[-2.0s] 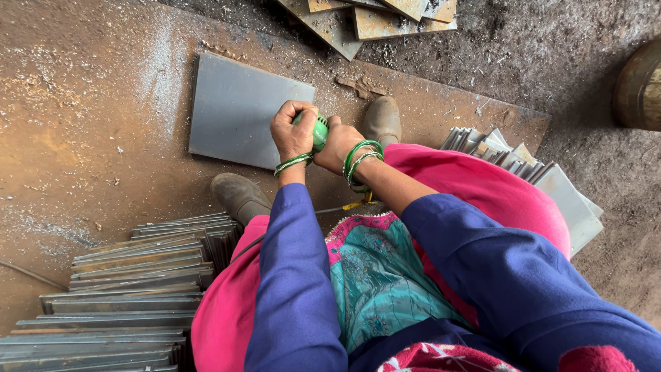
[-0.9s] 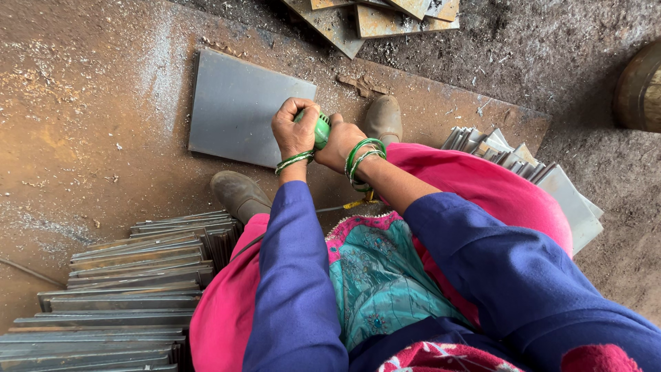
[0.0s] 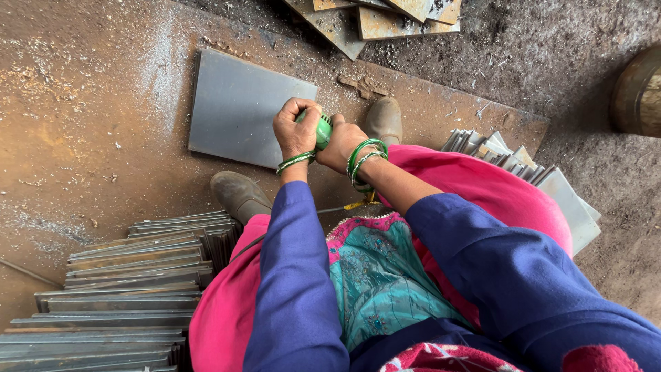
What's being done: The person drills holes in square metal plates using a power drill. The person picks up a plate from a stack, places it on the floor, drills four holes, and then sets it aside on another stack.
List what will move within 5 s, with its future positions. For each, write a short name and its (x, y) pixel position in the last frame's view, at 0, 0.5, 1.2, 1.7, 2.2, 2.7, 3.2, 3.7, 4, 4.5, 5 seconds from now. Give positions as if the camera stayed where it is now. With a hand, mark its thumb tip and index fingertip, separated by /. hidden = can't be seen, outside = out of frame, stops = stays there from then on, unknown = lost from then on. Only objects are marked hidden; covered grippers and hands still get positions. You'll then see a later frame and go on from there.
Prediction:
green corded power drill: (321, 129) (321, 129) (321, 128) (324, 129) (330, 127) (340, 143) (324, 131) (317, 107) (312, 106) (304, 106) (301, 105)
left hand: (316, 107)/(315, 108) (316, 107)/(316, 108) (317, 107)/(317, 108) (319, 105)/(318, 107) (326, 104)/(324, 105) (383, 121)/(374, 119) (363, 100)/(351, 95) (343, 72)/(340, 70) (336, 63)/(330, 57) (318, 67)/(320, 64) (313, 61)/(312, 62)
right hand: (319, 156)/(338, 128) (319, 156)/(340, 129) (320, 155)/(340, 129) (320, 154)/(341, 127) (325, 154)/(342, 122) (366, 174)/(369, 161) (360, 151)/(357, 141) (355, 116)/(354, 109) (349, 112)/(347, 99) (326, 96)/(325, 88) (322, 89)/(314, 76)

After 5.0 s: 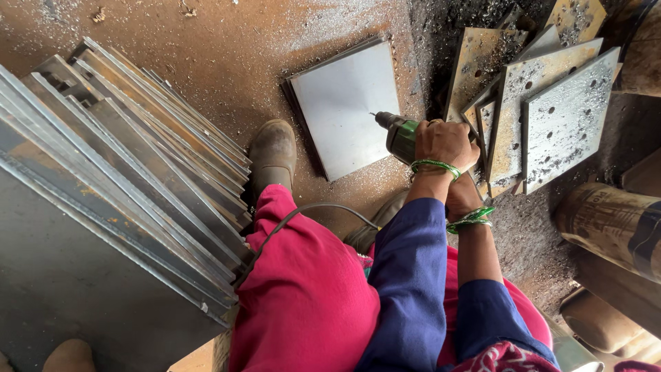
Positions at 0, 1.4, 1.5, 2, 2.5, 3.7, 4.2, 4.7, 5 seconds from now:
green corded power drill: (410, 142) (404, 136) (403, 136) (426, 146) stops
left hand: (474, 144)/(464, 140) (464, 139)/(455, 135) (462, 137)/(454, 133) (445, 127)/(439, 123) stops
right hand: (430, 150)/(434, 136) (422, 170)/(425, 158) (419, 172)/(424, 156) (406, 168)/(422, 153) stops

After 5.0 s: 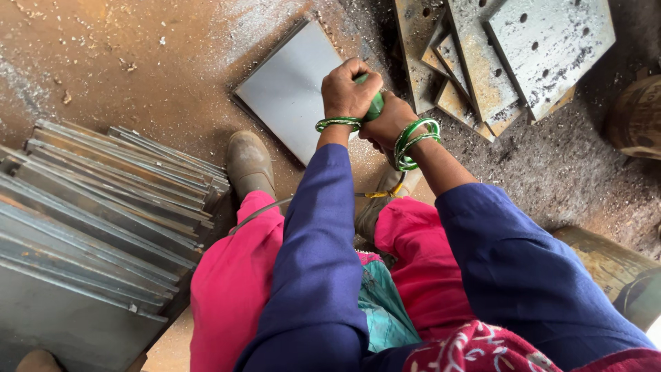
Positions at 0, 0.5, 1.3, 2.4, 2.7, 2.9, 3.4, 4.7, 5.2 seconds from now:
green corded power drill: (373, 103) (371, 102) (369, 101) (370, 102) (369, 102) (369, 103) (370, 102) (348, 145) (361, 125)
left hand: (376, 75)/(372, 78) (374, 73)/(368, 76) (371, 72)/(366, 75) (372, 74)/(367, 77) (372, 74)/(366, 78) (371, 75)/(366, 78) (373, 74)/(368, 77) (402, 129)/(391, 120) (425, 112)/(415, 112)
right hand: (360, 133)/(373, 113) (358, 131)/(372, 111) (356, 131)/(370, 109) (356, 131)/(370, 109) (356, 132)/(371, 111) (356, 132)/(370, 110) (356, 131)/(371, 109) (384, 173)/(383, 170) (390, 165)/(392, 149)

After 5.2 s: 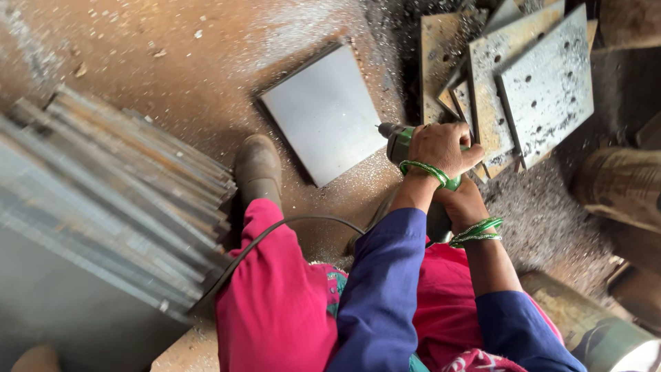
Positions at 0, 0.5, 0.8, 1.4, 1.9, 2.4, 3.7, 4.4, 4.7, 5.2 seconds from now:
green corded power drill: (410, 149) (401, 150) (377, 156) (362, 149) (358, 150) (358, 150) (348, 149) stops
left hand: (479, 150)/(465, 147) (464, 160)/(453, 153) (441, 157)/(427, 150) (419, 150)/(411, 144) (416, 150)/(406, 144) (415, 149)/(406, 143) (351, 130)/(351, 128) (347, 131)/(349, 130) stops
right hand: (432, 191)/(432, 176) (423, 193)/(418, 182) (405, 192)/(399, 184) (386, 182)/(383, 172) (383, 182)/(380, 171) (383, 182)/(379, 174) (340, 172)/(361, 158) stops

